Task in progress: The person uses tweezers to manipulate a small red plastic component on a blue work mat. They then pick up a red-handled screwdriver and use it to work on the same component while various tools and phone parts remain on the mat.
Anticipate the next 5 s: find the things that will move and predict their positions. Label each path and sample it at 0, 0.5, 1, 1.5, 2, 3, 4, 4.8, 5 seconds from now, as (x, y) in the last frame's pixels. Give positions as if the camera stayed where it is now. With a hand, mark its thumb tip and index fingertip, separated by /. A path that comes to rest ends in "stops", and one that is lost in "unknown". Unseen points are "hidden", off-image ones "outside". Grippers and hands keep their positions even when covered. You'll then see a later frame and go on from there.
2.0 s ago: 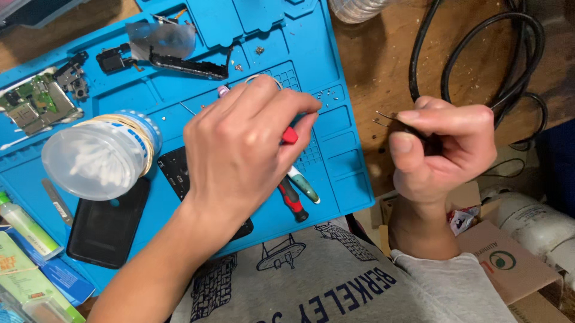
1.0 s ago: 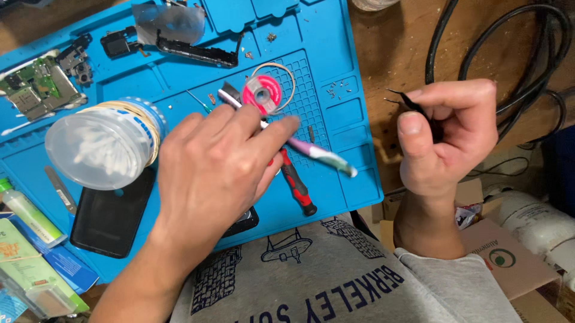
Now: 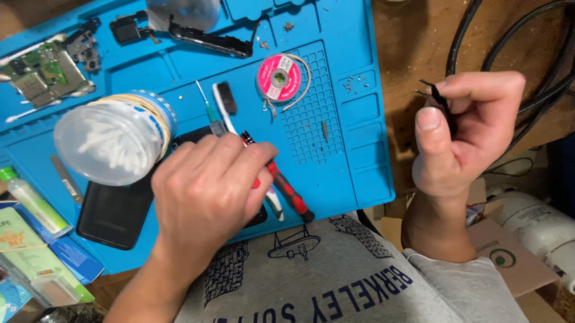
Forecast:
black curved tweezers: (442, 102) (433, 108) (433, 105) (451, 99) (433, 99) (504, 100) hidden (282, 264) (264, 245)
red plastic magnetizer block: (255, 183) (274, 152) (271, 163) (265, 170) hidden hidden (136, 301) outside (152, 265)
pink desoldering wick spool: (279, 78) (282, 90) (279, 132) (273, 138) (276, 122) stops
left hand: (245, 156)/(264, 164) (269, 135)/(281, 97) (284, 135)/(267, 148) (282, 146)/(252, 176) (285, 142)/(297, 141) (298, 146)/(316, 140) outside/(206, 182) outside/(74, 312) (180, 247)/(152, 252)
right hand: (431, 115)/(449, 95) (417, 114)/(429, 96) (419, 114)/(432, 97) (439, 104)/(452, 89) (430, 111)/(437, 90) (497, 114)/(513, 107) (214, 298)/(204, 243) (281, 319)/(262, 221) (252, 252)/(254, 210)

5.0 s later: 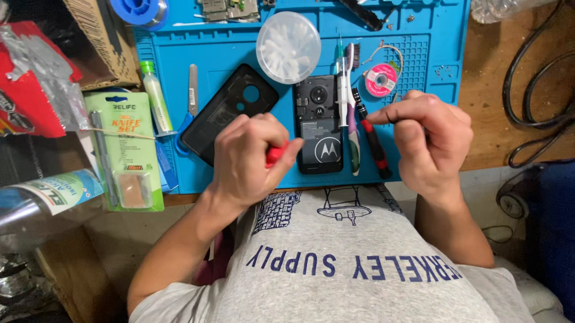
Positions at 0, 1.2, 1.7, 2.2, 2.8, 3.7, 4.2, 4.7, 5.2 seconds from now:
black curved tweezers: (424, 117) (347, 60) hidden hidden (336, 182) (510, 123) hidden hidden hidden
red plastic magnetizer block: (274, 155) (297, 168) (295, 169) (293, 166) (308, 169) (470, 113) (434, 151) (437, 151) (433, 140)
clear tub of cotton swabs: (288, 48) (288, 48) outside outside hidden hidden hidden hidden hidden
syringe with green needle: (341, 88) (341, 88) (341, 88) (341, 88) (341, 88) (376, 95) (420, 107) (408, 102) (416, 100)
left hand: (302, 145)/(281, 142) (316, 154)/(301, 159) (314, 157)/(309, 152) (309, 155)/(301, 145) (321, 153)/(333, 114) (378, 136)/(377, 137) (427, 132)/(403, 155) (425, 132)/(425, 135) (377, 142)/(409, 139)
right hand: (403, 128)/(380, 121) (306, 100)/outside outside outside (315, 179)/(316, 169) (501, 104)/(502, 108) (405, 154)/(415, 143) (418, 136)/(418, 134) (410, 135)/(423, 137)

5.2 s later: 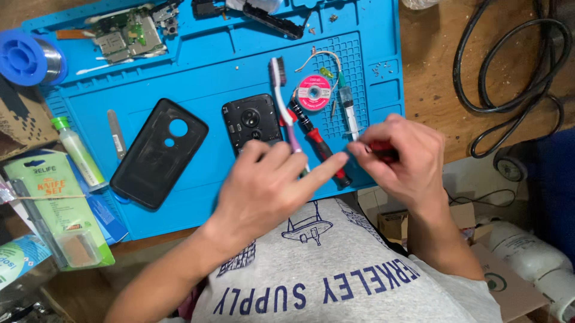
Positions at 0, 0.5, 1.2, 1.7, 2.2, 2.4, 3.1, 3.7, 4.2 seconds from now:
black curved tweezers: hidden hidden (220, 94) (294, 109) (323, 153) (333, 129) stops
red plastic magnetizer block: (380, 146) (390, 139) (218, 97) (208, 84) stops
purple and white toothbrush: (289, 124) (279, 131) stops
red and black screwdriver: (319, 145) (311, 153) (132, 223) (140, 199) (200, 182) (308, 175) (448, 133) (446, 131) (411, 162)
small metal screwdriver bit: (333, 109) (333, 109) (333, 109) (333, 109) (333, 109) (333, 109) hidden hidden (297, 161)
left hand: (313, 164)/(344, 157) (328, 172)/(326, 183) (105, 260)/(72, 260) (120, 231)/(81, 233) (205, 208)/(165, 205) (317, 206)/(290, 188) (322, 95)/(323, 119) (317, 101)/(322, 116) (280, 153)/(285, 164)
right hand: (351, 147)/(365, 148) (363, 143)/(382, 134) (208, 107)/(208, 91) (274, 105)/(280, 95) (311, 153)/(319, 135) (314, 187)/(303, 162) (443, 140)/(465, 126) (437, 138)/(461, 122) (413, 173)/(422, 154)

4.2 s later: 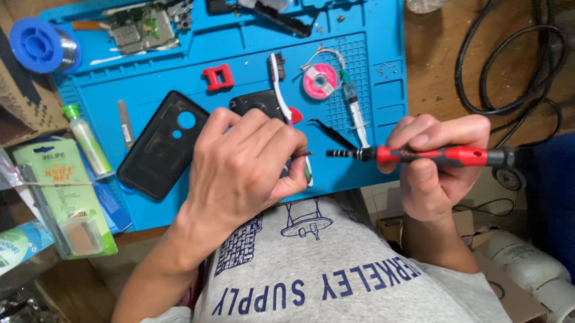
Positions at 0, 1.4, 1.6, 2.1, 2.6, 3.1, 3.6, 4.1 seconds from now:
red and black screwdriver: (418, 156) (363, 130) (347, 128) (315, 161) (322, 169) (318, 170) (311, 170) (283, 177)
small metal screwdriver bit: (306, 153) (322, 131) (314, 130) hidden hidden hidden hidden hidden
left hand: (289, 145)/(294, 156) (295, 135)/(312, 127) (306, 142)/(311, 132) (310, 159)/(332, 158) (331, 170)/(335, 176) (333, 159)/(328, 183) (318, 161)/(325, 183) (281, 172)/(307, 167)
right hand: (420, 164)/(428, 148) (386, 153)/(378, 134) (375, 150)/(365, 138) (392, 133)/(388, 128) (326, 148)/(326, 141) (441, 63)/(444, 71) (411, 70)/(412, 68) (275, 204)/(289, 192)

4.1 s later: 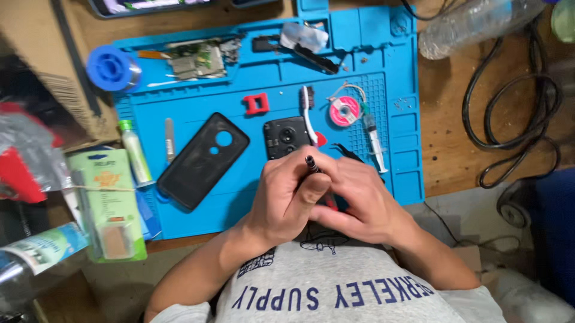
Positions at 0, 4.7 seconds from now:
red and black screwdriver: (322, 187) (364, 150)
left hand: (325, 180)/(340, 180) (309, 214)/(311, 189)
right hand: (305, 214)/(317, 205) (335, 162)/(339, 175)

